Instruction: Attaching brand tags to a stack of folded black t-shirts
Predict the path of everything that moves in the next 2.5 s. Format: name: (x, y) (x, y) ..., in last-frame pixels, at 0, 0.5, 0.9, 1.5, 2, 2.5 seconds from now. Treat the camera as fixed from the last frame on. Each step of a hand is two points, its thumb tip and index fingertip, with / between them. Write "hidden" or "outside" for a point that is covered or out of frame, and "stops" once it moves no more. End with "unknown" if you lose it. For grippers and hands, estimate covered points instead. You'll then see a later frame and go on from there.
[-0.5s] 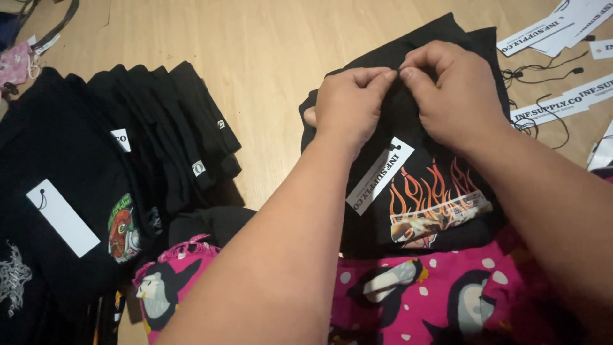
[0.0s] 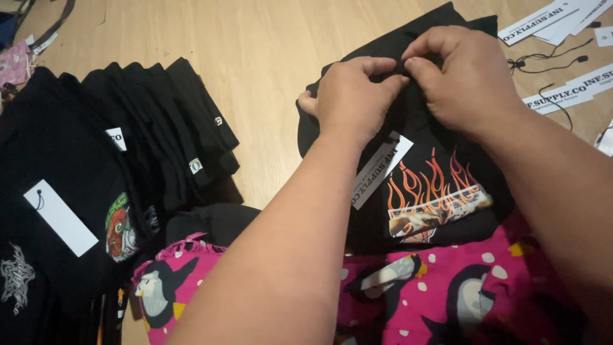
black tag string with snap fastener: (401, 69) (396, 73) (393, 74) (389, 70) stops
left hand: (406, 75)/(396, 70) (395, 76)/(390, 73) (385, 78)/(388, 71) stops
right hand: (414, 61)/(407, 60) (410, 69)/(403, 67) (404, 74)/(398, 69) (398, 70)/(394, 65) (401, 69)/(396, 68) (395, 74)/(393, 68)

